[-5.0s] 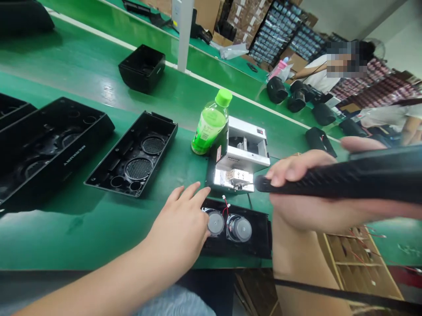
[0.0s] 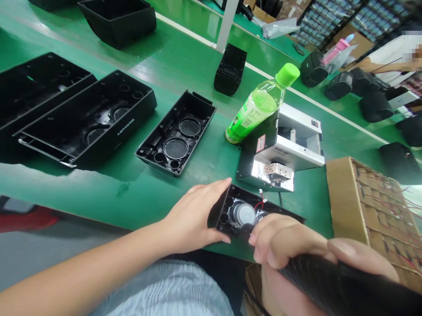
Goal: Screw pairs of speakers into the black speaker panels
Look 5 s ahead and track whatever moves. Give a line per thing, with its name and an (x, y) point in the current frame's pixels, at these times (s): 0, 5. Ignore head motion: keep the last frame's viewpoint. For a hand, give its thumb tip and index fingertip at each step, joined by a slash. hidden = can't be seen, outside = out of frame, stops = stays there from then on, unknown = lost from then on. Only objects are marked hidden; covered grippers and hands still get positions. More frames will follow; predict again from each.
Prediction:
black panel with two fitted speakers: (254, 219) outside
left hand: (227, 244)/(234, 178) (209, 206)/(224, 202)

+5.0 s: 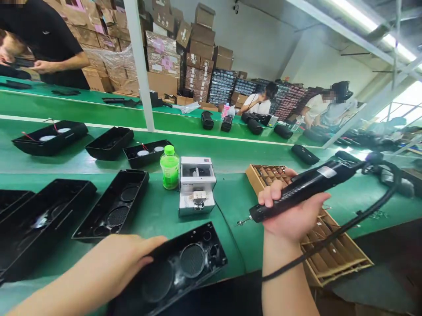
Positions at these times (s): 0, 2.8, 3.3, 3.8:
black electric screwdriver: (307, 186) (221, 177) stops
black speaker panel: (173, 270) (189, 250) stops
small speaker with red wire: hidden (303, 203) (237, 222) (136, 251)
right hand: (338, 193)/(286, 171) (308, 202)/(312, 206) (268, 178)/(269, 175) unknown

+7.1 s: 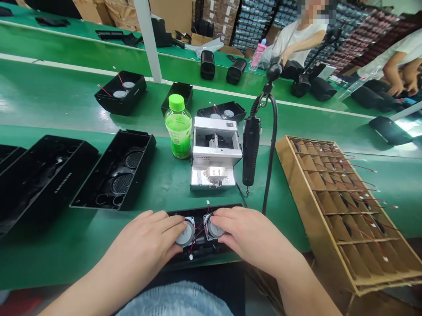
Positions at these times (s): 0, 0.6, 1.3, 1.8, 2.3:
right hand: (220, 238)/(209, 226) (218, 239)/(210, 226) (218, 240)/(210, 226) (236, 244)/(233, 237) (273, 230)/(272, 222)

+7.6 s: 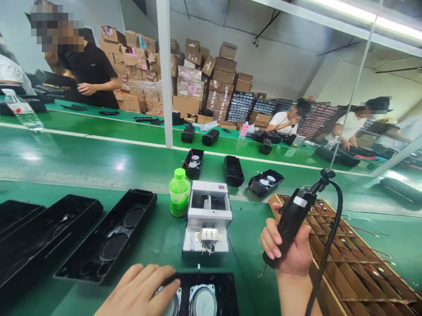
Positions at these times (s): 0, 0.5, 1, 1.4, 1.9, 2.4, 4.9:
black electric screwdriver: (290, 226) (288, 226) (289, 223) (293, 224) (285, 221) (280, 220) (238, 223)
small speaker with red wire: hidden hidden (179, 301) (177, 303) (175, 306) (177, 302) (163, 309)
right hand: (309, 226)/(278, 204) (308, 227)/(277, 209) (310, 228)/(276, 208) (313, 228)/(277, 210) (307, 226)/(273, 207) (304, 227)/(273, 207) (256, 232)/(234, 200)

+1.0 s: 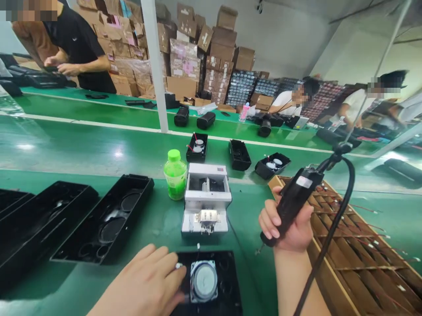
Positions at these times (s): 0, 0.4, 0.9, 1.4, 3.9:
black electric screwdriver: (291, 205) (295, 205) (287, 203) (282, 201) (236, 204)
small speaker with red wire: (178, 279) (176, 281) (172, 285) (175, 282) (159, 290)
left hand: (181, 290)/(179, 288) (181, 276)/(178, 297) (173, 288)/(180, 275) (179, 285)/(181, 273) (148, 309)/(159, 295)
right hand: (313, 208)/(277, 190) (317, 209)/(278, 192) (311, 207)/(273, 189) (307, 208)/(273, 189) (257, 214)/(232, 181)

